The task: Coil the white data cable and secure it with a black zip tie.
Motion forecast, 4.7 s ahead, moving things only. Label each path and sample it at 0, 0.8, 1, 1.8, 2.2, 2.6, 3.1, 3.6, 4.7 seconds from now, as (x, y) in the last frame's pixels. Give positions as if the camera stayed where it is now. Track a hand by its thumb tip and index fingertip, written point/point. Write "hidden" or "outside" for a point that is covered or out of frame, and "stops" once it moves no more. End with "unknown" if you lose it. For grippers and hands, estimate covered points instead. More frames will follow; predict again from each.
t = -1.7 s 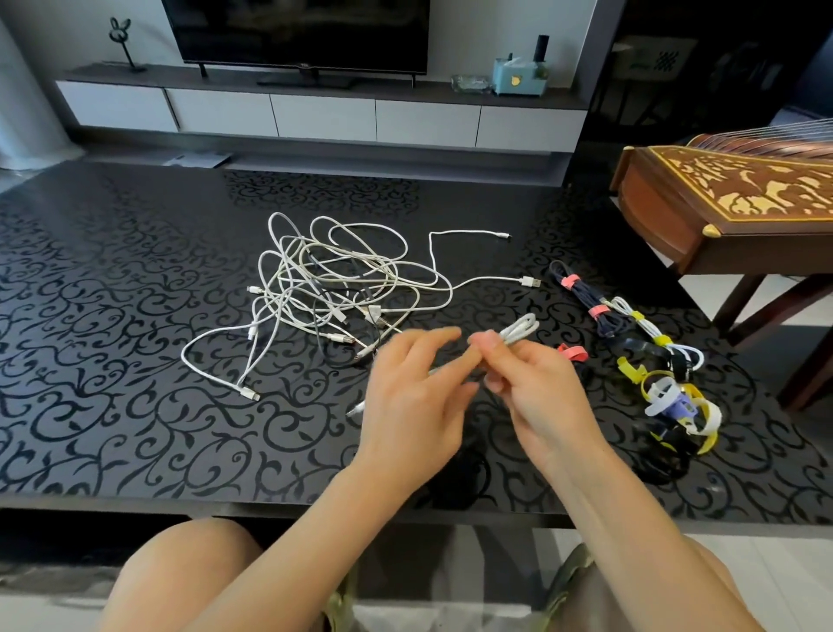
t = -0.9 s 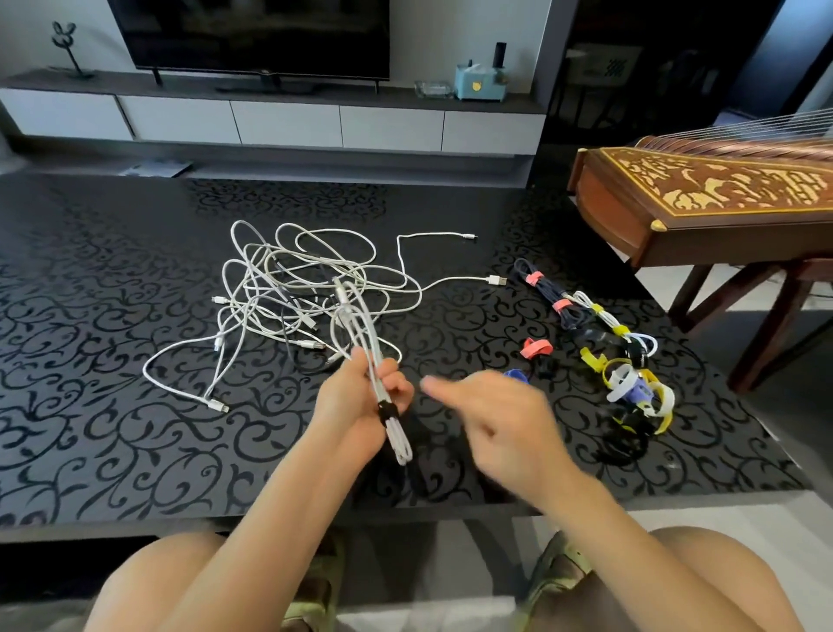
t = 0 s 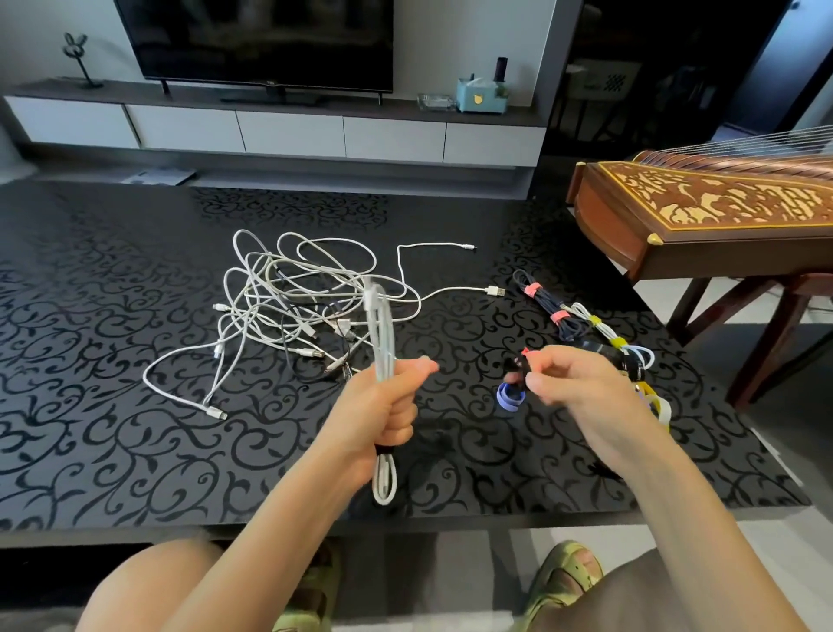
white data cable: (384, 384) (389, 403) (396, 410) (426, 429) (430, 412) (420, 413) (397, 398) (364, 433) (381, 435)
black cable tie: (515, 369) (486, 420) (456, 393) (490, 424) (477, 420) (458, 425) (421, 420) (409, 389) (424, 402)
left hand: (428, 367)/(435, 368) (440, 415)/(424, 406) (437, 435)/(406, 424) (426, 386)/(453, 430) (413, 381)/(416, 416) (414, 370)/(429, 388) (390, 365)/(382, 375) (403, 383)/(405, 385) (420, 390)/(423, 391)
right hand: (515, 380)/(530, 387) (466, 384)/(440, 376) (475, 391)/(443, 366) (463, 386)/(443, 395) (452, 388)/(451, 407) (429, 393)/(418, 402) (384, 430)/(392, 433) (423, 380)/(422, 395) (433, 377)/(421, 370)

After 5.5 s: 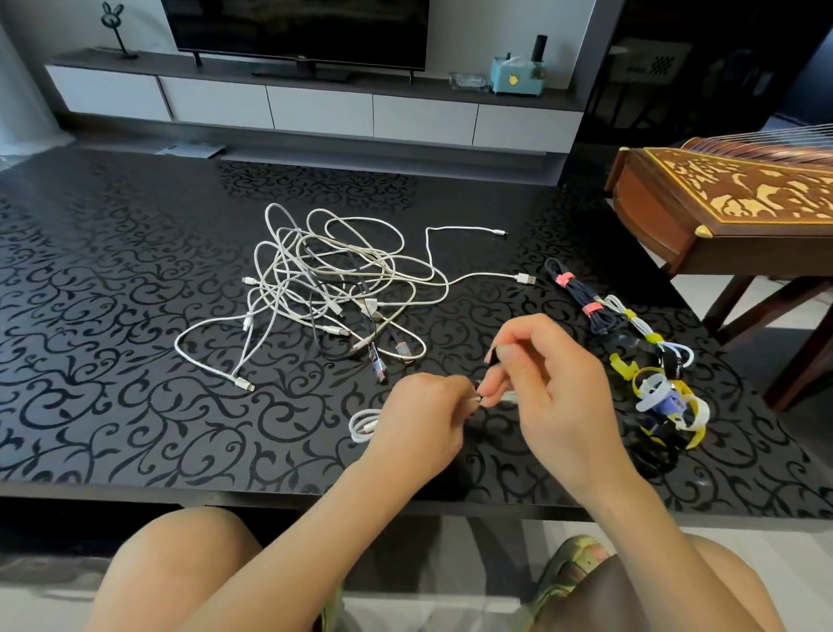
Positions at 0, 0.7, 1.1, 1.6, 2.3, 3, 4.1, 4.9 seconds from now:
white data cable: (436, 412) (442, 389) (450, 378) (462, 369) (466, 371) (464, 392) (482, 460) (428, 395)
black cable tie: (487, 375) (466, 358) (465, 379) (473, 378) (470, 377) (482, 373) (484, 426) (448, 380)
left hand: (463, 401)/(456, 412) (452, 360)/(466, 383) (445, 373)/(456, 383) (469, 363)/(473, 365) (457, 355)/(457, 371) (471, 358)/(483, 368) (480, 437)/(461, 481) (444, 361)/(439, 391)
right hand: (502, 342)/(488, 356) (469, 365)/(469, 372) (472, 396)/(497, 399) (474, 394)/(491, 399) (469, 388)/(510, 400) (488, 381)/(500, 411) (469, 420)/(462, 405) (472, 379)/(449, 386)

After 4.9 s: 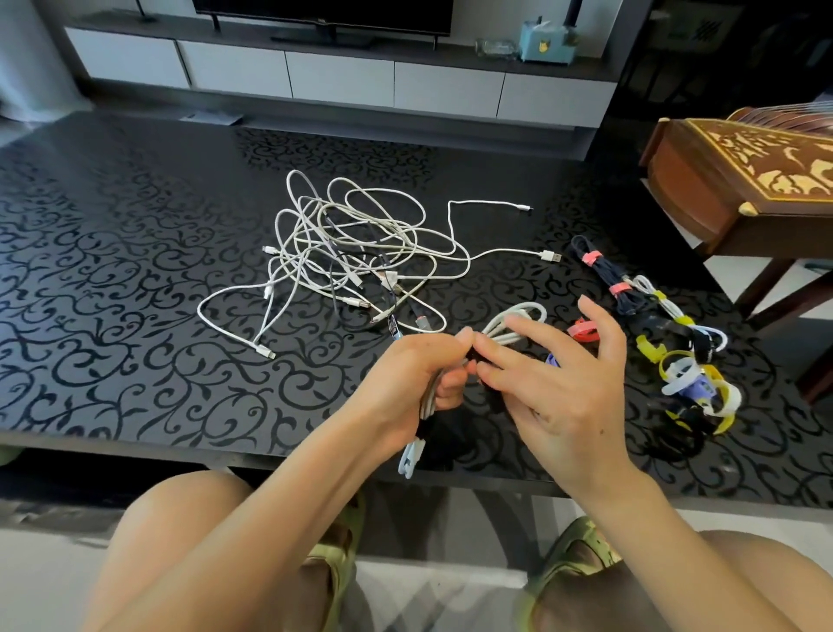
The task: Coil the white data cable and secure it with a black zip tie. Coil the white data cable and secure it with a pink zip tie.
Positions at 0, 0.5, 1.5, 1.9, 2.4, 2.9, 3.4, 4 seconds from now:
white data cable: (456, 365) (483, 346) (469, 422) (465, 418) (483, 380) (589, 235) (527, 258) (527, 258)
black cable tie: (472, 353) (489, 345) (491, 420) (487, 417) (483, 384) (512, 328) (543, 269) (543, 269)
left hand: (469, 334)/(464, 364) (483, 342)/(478, 344) (478, 395)/(470, 429) (483, 384)/(465, 410) (471, 350)/(460, 376) (433, 286)/(443, 281) (323, 266)/(345, 255) (353, 285)/(334, 265)
right hand: (497, 353)/(474, 359) (503, 333)/(488, 379) (481, 380)/(541, 420) (465, 425)/(494, 425) (488, 374)/(498, 408) (590, 239)/(595, 269) (389, 346)/(420, 344) (431, 78)/(418, 85)

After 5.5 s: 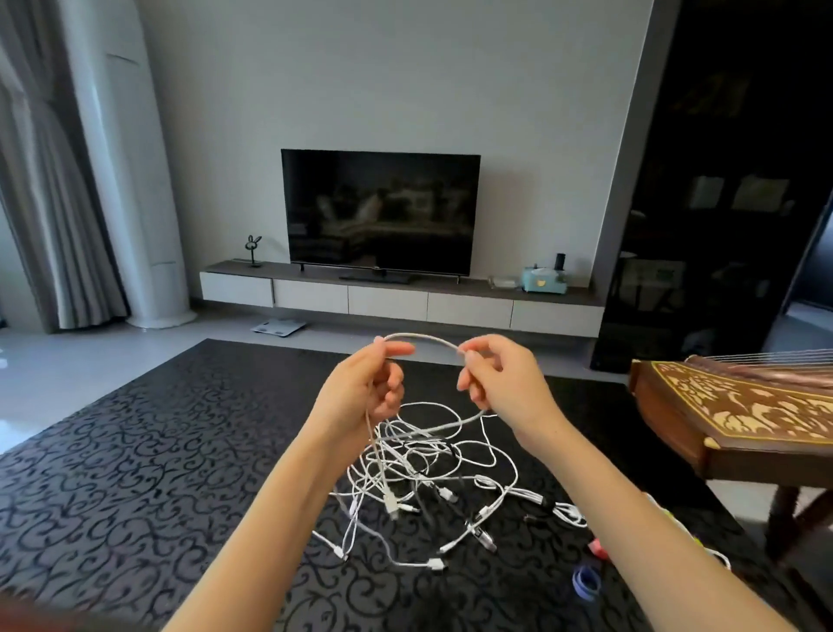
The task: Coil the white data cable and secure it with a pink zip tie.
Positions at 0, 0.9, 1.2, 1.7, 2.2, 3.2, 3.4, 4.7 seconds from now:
white data cable: (423, 337) (471, 534) (439, 533) (476, 579) (489, 587) (377, 480) (390, 509) (480, 608)
left hand: (384, 338)/(413, 351) (405, 451)/(428, 486) (410, 446)/(399, 459) (512, 531)/(511, 566) (537, 589)/(537, 616) (390, 439)/(382, 466) (409, 458)/(394, 484) (511, 603)/(506, 624)
right hand: (470, 352)/(457, 353) (485, 585)/(476, 581) (506, 555)/(501, 558) (491, 521)/(497, 530) (485, 496)/(508, 543) (463, 557)/(450, 566) (457, 584)/(445, 588) (488, 577)/(475, 533)

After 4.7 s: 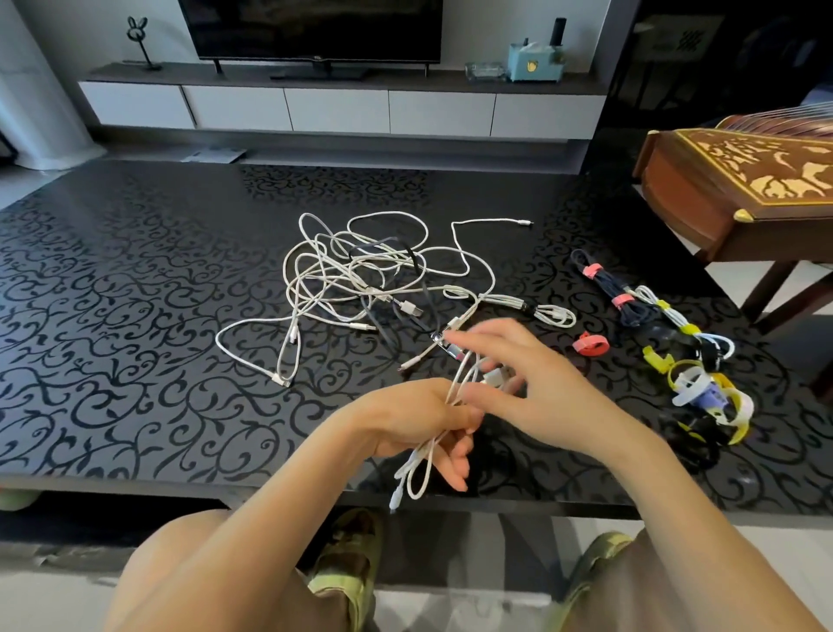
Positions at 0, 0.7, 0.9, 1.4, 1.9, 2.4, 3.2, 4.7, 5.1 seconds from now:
white data cable: (442, 420) (466, 385) (444, 326) (450, 347) (449, 354) (471, 360) (451, 387) (446, 349) (486, 388)
pink cable tie: (591, 344) (591, 344) (590, 343) (548, 327) (517, 370) (516, 355) (525, 346) (462, 349) (491, 365)
left hand: (482, 409)/(475, 432) (495, 370)/(477, 393) (442, 321)/(444, 356) (499, 330)/(486, 352) (490, 354)/(490, 364) (515, 356)/(520, 366) (492, 361)/(459, 369) (454, 313)/(459, 347) (500, 358)/(482, 383)
right hand: (452, 387)/(436, 340) (515, 351)/(501, 350) (608, 323)/(603, 302) (550, 326)/(539, 342) (523, 352)/(510, 367) (520, 349)/(507, 364) (564, 336)/(528, 337) (465, 372)/(470, 393) (513, 359)/(495, 358)

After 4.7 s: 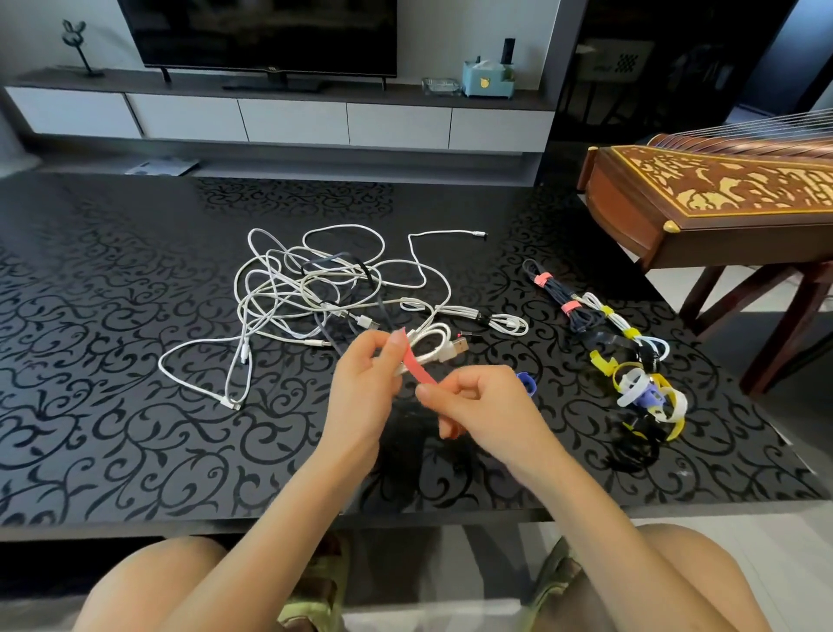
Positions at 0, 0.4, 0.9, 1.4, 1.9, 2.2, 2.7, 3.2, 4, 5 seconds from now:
white data cable: (397, 365) (435, 402) (435, 427) (429, 422) (438, 448) (458, 449) (456, 456) (444, 428) (417, 407) (409, 428)
pink cable tie: (414, 364) (441, 379) (446, 405) (440, 408) (470, 406) (483, 414) (479, 431) (475, 412) (443, 396) hidden
left hand: (404, 328)/(409, 361) (447, 372)/(431, 398) (454, 401)/(446, 423) (447, 395)/(443, 412) (463, 438)/(453, 459) (480, 442)/(467, 440) (479, 445)/(471, 457) (450, 426)/(446, 441) (430, 361)/(446, 369) (437, 412)/(450, 412)
right hand: (417, 386)/(422, 408) (463, 372)/(446, 371) (458, 377)/(445, 392) (464, 356)/(440, 386) (477, 346)/(476, 364) (484, 333)/(480, 353) (483, 382)/(484, 398) (496, 384)/(504, 384) (451, 432)/(447, 431) unknown

